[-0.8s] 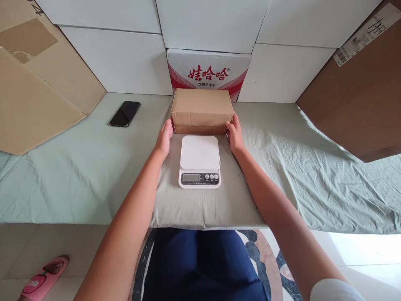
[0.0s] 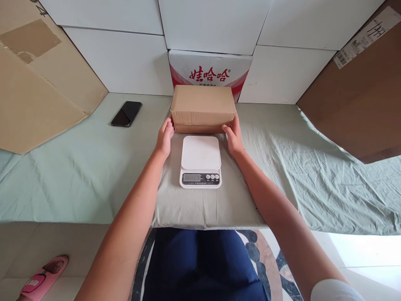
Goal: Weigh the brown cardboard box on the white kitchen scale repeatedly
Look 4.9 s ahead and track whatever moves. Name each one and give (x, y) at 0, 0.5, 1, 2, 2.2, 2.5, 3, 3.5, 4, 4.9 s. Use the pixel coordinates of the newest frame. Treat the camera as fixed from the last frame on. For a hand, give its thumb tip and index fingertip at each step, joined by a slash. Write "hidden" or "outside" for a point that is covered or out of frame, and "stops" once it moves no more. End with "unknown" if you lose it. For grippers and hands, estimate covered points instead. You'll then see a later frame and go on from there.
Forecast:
brown cardboard box: (204, 108) (204, 101) (209, 128) (205, 136) stops
left hand: (168, 121)/(177, 115) (165, 133)/(171, 117) (160, 171)/(169, 145) (158, 173)/(167, 148) (158, 173)/(167, 148) (158, 174)/(166, 147) (148, 171)/(154, 143) stops
right hand: (223, 125)/(229, 104) (225, 137)/(245, 105) (233, 162)/(252, 131) (231, 165)/(247, 136) (231, 165)/(247, 136) (232, 164)/(248, 135) (244, 158)/(258, 134) (245, 157)/(257, 134) (245, 156)/(254, 135) (245, 155)/(249, 136)

